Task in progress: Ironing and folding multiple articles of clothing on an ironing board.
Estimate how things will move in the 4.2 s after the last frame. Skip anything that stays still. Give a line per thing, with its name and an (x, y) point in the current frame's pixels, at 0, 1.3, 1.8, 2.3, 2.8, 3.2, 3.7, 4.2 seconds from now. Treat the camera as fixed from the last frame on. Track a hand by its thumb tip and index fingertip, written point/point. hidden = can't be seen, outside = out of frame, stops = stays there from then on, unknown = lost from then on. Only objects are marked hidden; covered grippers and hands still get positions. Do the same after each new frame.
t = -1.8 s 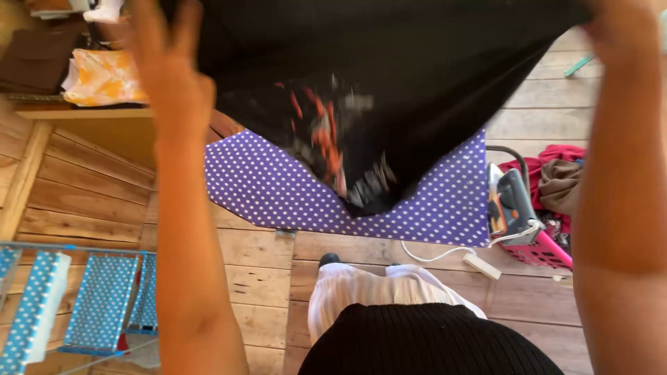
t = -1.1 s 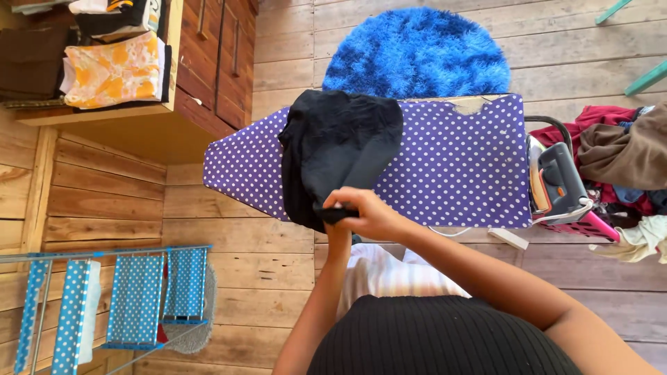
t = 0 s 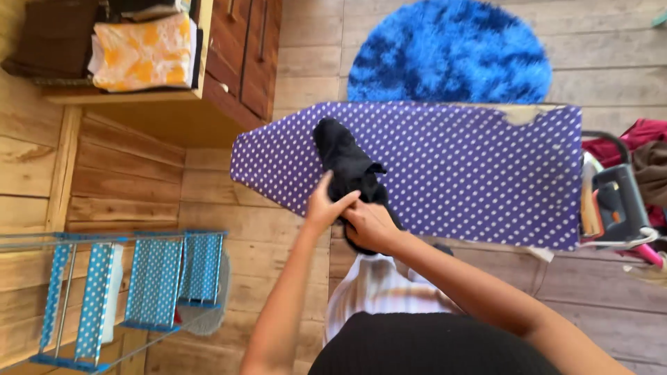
black printed T-shirt: (352, 177) (350, 203) (344, 194) (360, 214) (314, 201) (314, 193) (265, 108) outside
left hand: (354, 193)/(330, 171) (333, 167)/(330, 169) (329, 148)/(347, 159) (349, 195)/(373, 201) (218, 163)/(236, 167) (196, 163)/(209, 162) outside (245, 20)/(231, 19)
right hand: (350, 224)/(345, 214) (364, 177)/(366, 171) (374, 180)/(367, 181) (346, 195)/(339, 193) (414, 179)/(397, 163) (482, 145)/(456, 142) (439, 84)/(436, 80) outside

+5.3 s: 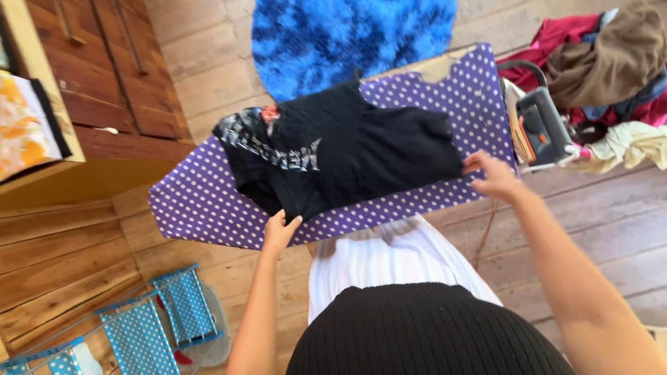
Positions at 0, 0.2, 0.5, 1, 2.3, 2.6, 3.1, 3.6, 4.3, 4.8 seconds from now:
black printed T-shirt: (333, 148) (331, 149) (334, 145) (342, 148) (344, 133) (350, 127) (358, 127) (355, 128) (361, 127) (355, 140)
left hand: (300, 214)/(294, 210) (302, 208)/(290, 206) (302, 205)/(283, 199) (435, 179)/(419, 172) (438, 100)/(433, 98) (428, 96)/(426, 93) (460, 83)/(442, 92) (450, 91)/(445, 91) (436, 155)/(437, 140) (384, 193)/(388, 188)
right hand: (473, 178)/(468, 159) (456, 165)/(461, 156) (445, 161)/(456, 146) (447, 213)/(444, 209) (435, 162)/(443, 153) (448, 192)/(452, 186) (475, 171)/(480, 163) (472, 166)/(478, 165) (480, 127)/(487, 118) (452, 89)/(465, 79)

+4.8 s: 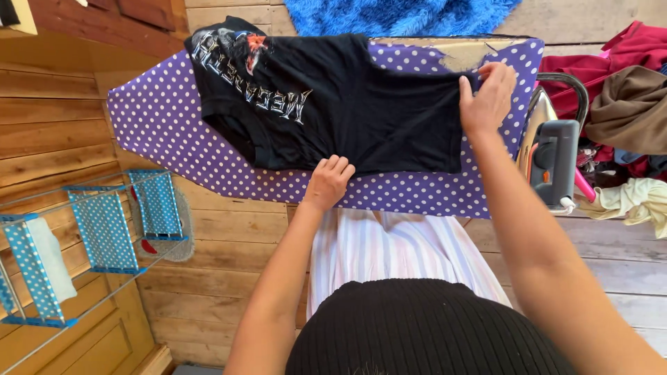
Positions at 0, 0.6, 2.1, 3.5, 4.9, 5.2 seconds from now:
black printed T-shirt: (331, 106) (333, 117) (305, 110) (305, 110) (315, 108) (317, 96)
grey clothes iron: (551, 158) (551, 158) (551, 158) (369, 153) (386, 177) (449, 147)
left hand: (345, 175)/(349, 172) (330, 176)/(332, 177) (386, 124)/(389, 92) (290, 166)/(288, 160) (298, 161)/(302, 156) (309, 144)/(308, 141)
right hand: (461, 81)/(480, 73) (453, 186)/(451, 183) (383, 141)/(396, 109) (351, 166)/(368, 153) (357, 188)/(379, 176) (436, 135)/(453, 151)

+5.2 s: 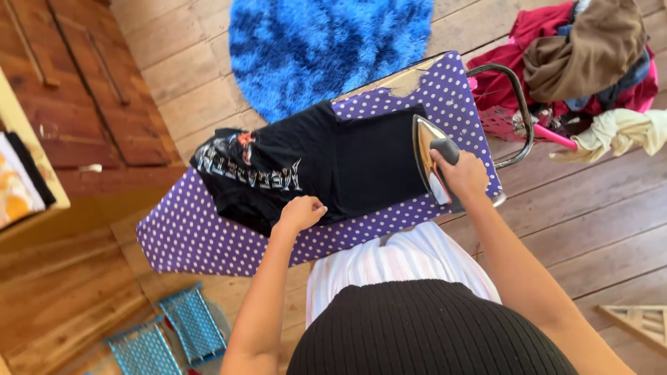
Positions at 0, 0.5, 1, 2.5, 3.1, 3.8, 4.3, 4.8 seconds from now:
grey clothes iron: (439, 161) (411, 154) (386, 149) (395, 138) (396, 164) (408, 169) (432, 161) (409, 149)
left hand: (322, 205)/(320, 204) (342, 127)/(340, 120) (331, 121)/(333, 118) (321, 180)/(312, 154) (321, 180)/(312, 154) (319, 182)/(308, 158) (338, 199)/(334, 174) (339, 122)/(336, 116)
right hand: (425, 156)/(443, 163) (407, 147)/(421, 150) (380, 147)/(388, 152) (390, 150)/(400, 133) (389, 186)/(398, 166) (405, 177)/(409, 170) (428, 152)/(430, 161) (396, 144)/(407, 145)

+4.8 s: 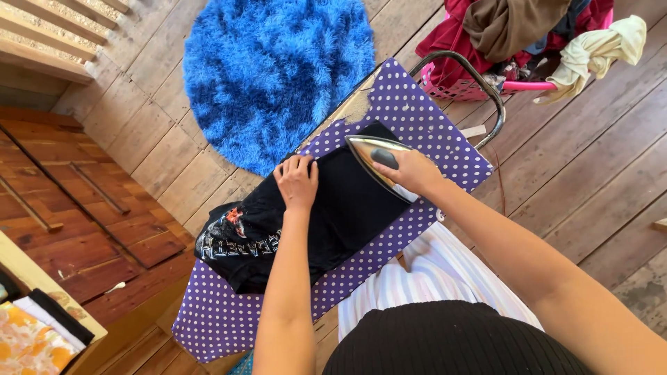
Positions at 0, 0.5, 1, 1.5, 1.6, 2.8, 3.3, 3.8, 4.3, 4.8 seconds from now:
black printed T-shirt: (313, 214) (314, 213) (306, 216) (314, 216) (314, 216) (314, 216) (314, 216) (313, 205) (296, 219) (284, 227)
grey clothes iron: (388, 166) (370, 173) (383, 166) (343, 167) (351, 168) (391, 192) (417, 158) (396, 203) (361, 222) (319, 238)
left hand: (315, 163)/(310, 158) (312, 166)/(308, 166) (305, 169)/(302, 166) (296, 183)/(291, 160) (297, 186)/(289, 157) (362, 261)/(344, 247) (362, 259)/(344, 256) (319, 245)/(320, 234) (304, 277)/(286, 286) (295, 282)/(293, 285)
right hand: (375, 165)/(386, 158) (355, 174)/(364, 163) (375, 160)/(389, 163) (326, 166)/(345, 156) (335, 166)/(353, 156) (398, 215)/(399, 190) (413, 169)/(420, 151) (393, 213)/(401, 196) (360, 234)/(363, 213) (317, 253)/(321, 230)

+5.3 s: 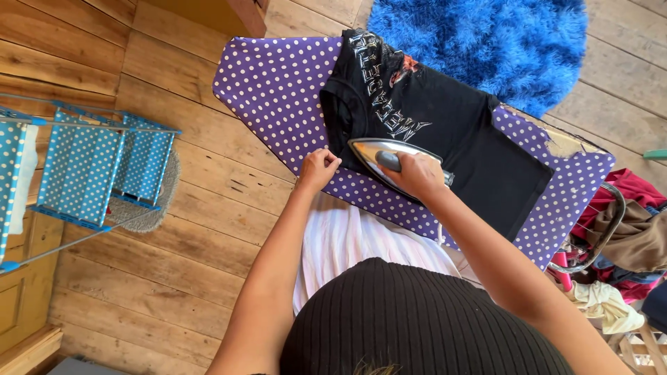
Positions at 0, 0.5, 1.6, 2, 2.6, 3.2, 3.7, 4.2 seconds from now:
black printed T-shirt: (432, 130) (453, 137) (453, 144) (451, 144) (439, 146) (445, 145) stops
grey clothes iron: (398, 167) (401, 161) (447, 180) (435, 179) (510, 200) (499, 169) (544, 213) (630, 267)
left hand: (340, 159)/(334, 162) (348, 165)/(340, 168) (347, 139)/(333, 132) (341, 126)/(331, 130) (347, 126)/(342, 111) (407, 183)/(417, 152) (407, 186)/(421, 158) (396, 190)/(412, 178)
right hand: (379, 169)/(394, 162) (384, 161)/(400, 160) (431, 183)/(444, 183) (418, 185)/(426, 178) (512, 189)/(510, 201) (512, 157)/(502, 167) (562, 203)/(557, 212) (645, 250)/(645, 261)

